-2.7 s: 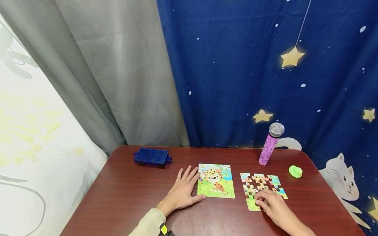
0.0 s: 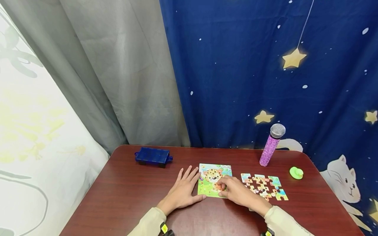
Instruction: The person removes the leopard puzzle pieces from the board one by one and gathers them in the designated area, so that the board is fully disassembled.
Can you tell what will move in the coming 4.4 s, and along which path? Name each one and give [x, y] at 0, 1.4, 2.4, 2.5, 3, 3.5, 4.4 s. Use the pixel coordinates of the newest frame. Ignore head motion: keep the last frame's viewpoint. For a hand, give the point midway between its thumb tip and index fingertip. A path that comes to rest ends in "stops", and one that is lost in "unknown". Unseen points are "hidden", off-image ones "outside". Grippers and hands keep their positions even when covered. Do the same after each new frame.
green puzzle piece with leopard body: [216, 191] [217, 191] [217, 190] [217, 190] [223, 187] [241, 184] [265, 195]
right hand: [214, 191] [215, 191] [217, 187] [217, 186] [225, 185] [244, 182] [268, 193]

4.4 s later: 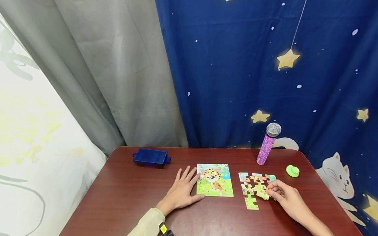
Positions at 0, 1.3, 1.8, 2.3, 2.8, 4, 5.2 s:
green puzzle piece with leopard body: [263, 193] [267, 204] stops
right hand: [265, 191] [267, 200] [267, 199] [267, 200] [267, 200] [256, 193] [222, 186]

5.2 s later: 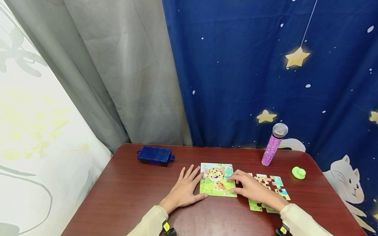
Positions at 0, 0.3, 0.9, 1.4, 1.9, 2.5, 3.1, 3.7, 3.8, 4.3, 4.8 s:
green corner puzzle piece: [230, 191] [230, 191] [230, 191] [230, 189] [229, 184] [249, 180] [271, 187] [284, 197] [285, 200] [290, 208] [290, 209]
right hand: [225, 186] [223, 186] [222, 186] [223, 186] [226, 180] [245, 178] [269, 183] [281, 191] [282, 193] [286, 201] [286, 203]

